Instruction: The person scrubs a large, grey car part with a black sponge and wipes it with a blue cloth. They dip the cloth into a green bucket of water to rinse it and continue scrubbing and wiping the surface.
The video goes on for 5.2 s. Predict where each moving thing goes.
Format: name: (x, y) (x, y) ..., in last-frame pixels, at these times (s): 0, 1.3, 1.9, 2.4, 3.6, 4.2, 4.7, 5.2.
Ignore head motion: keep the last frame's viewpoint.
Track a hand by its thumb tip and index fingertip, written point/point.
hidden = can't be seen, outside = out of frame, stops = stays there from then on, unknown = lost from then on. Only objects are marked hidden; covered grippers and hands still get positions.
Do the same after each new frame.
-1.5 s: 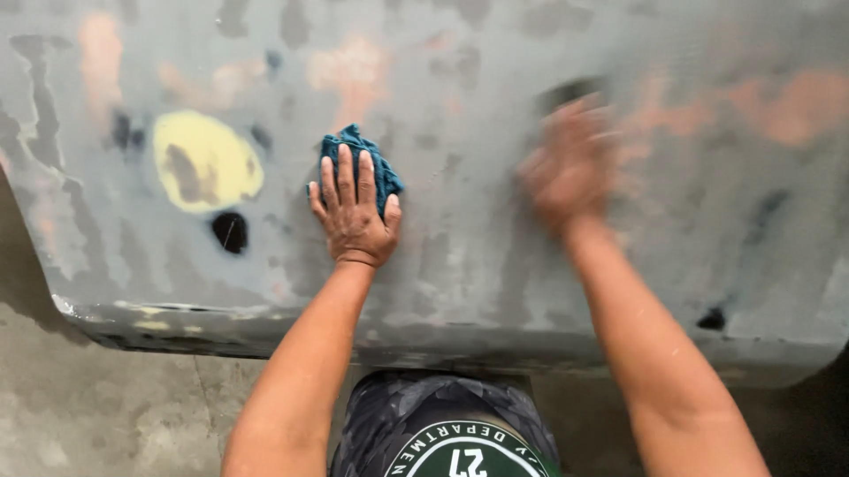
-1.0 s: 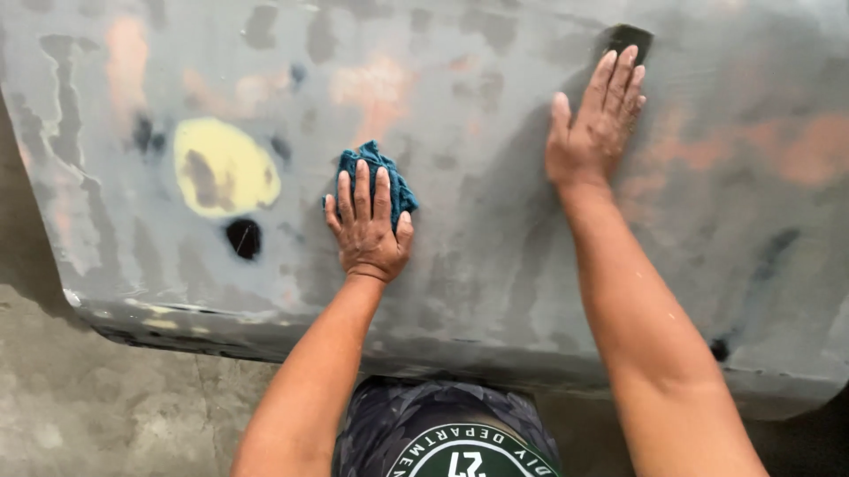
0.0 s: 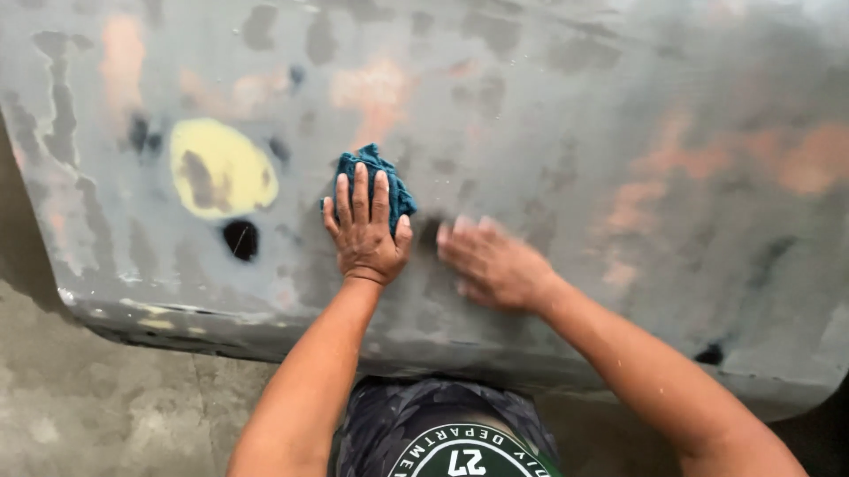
blue cloth: (373, 184) (428, 205) (418, 184) (557, 305) (185, 285) (324, 293) (261, 343) (461, 339)
black sanding sponge: (444, 238) (690, 221) (690, 220) (690, 222) (569, 287) (617, 298) (503, 275) (538, 272)
left hand: (403, 220)/(381, 175) (424, 243)/(441, 202) (422, 221)/(421, 176) (542, 347)/(574, 315) (222, 296)/(184, 271) (338, 325)/(329, 285) (291, 353)/(254, 337) (468, 368)/(476, 339)
right hand: (463, 286)/(443, 245) (633, 245)/(679, 215) (632, 242)/(682, 215) (629, 237)/(690, 213) (515, 297)/(572, 281) (565, 311)/(620, 291) (466, 324)/(497, 278) (519, 321)/(537, 275)

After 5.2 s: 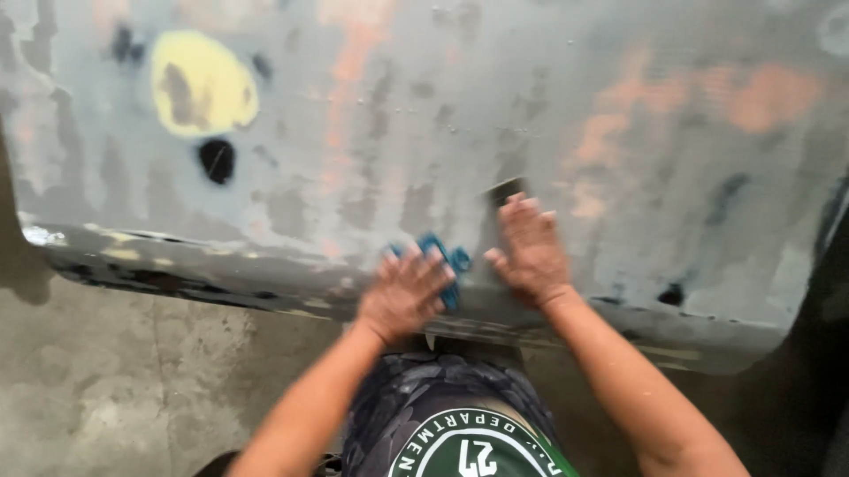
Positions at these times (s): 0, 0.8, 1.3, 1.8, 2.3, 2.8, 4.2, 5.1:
blue cloth: (434, 269) (324, 109) (495, 251) (293, 226) (113, 408) outside outside outside
black sanding sponge: (511, 203) (661, 185) (662, 186) (379, 191) (242, 244) (50, 232) outside outside
left hand: (440, 301)/(449, 267) (359, 130)/(324, 93) (478, 290)/(505, 262) (304, 255)/(301, 224) (108, 407)/(107, 387) outside outside outside
right hand: (492, 254)/(510, 205) (601, 209)/(658, 183) (599, 211)/(657, 186) (367, 241)/(384, 184) (242, 293)/(241, 243) (79, 254)/(49, 231) outside outside

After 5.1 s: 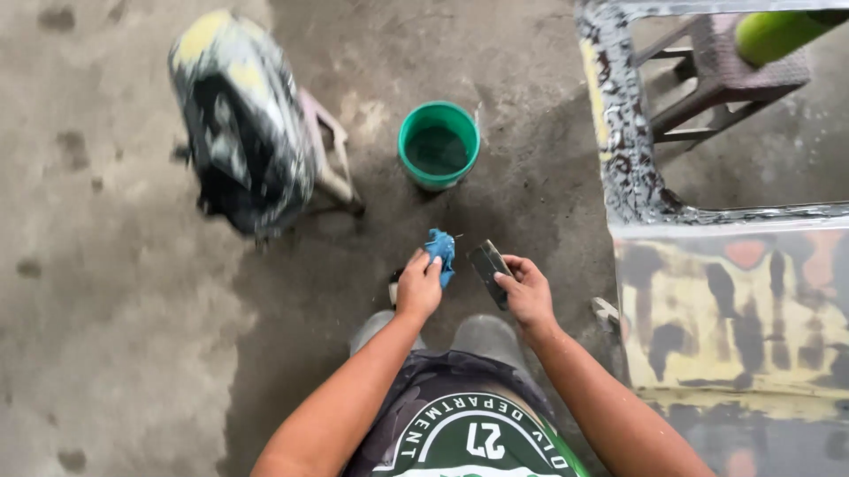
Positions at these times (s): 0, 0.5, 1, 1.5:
blue cloth: (439, 256) (458, 87) hidden hidden
black sanding sponge: (492, 272) (492, 153) (455, 130) (426, 148)
left hand: (438, 259)/(436, 254) (458, 95)/(449, 76) (463, 138)/(459, 137) (425, 150)/(428, 150)
right hand: (498, 273)/(500, 258) (499, 156)/(504, 143) (459, 139)/(461, 128) (442, 150)/(447, 138)

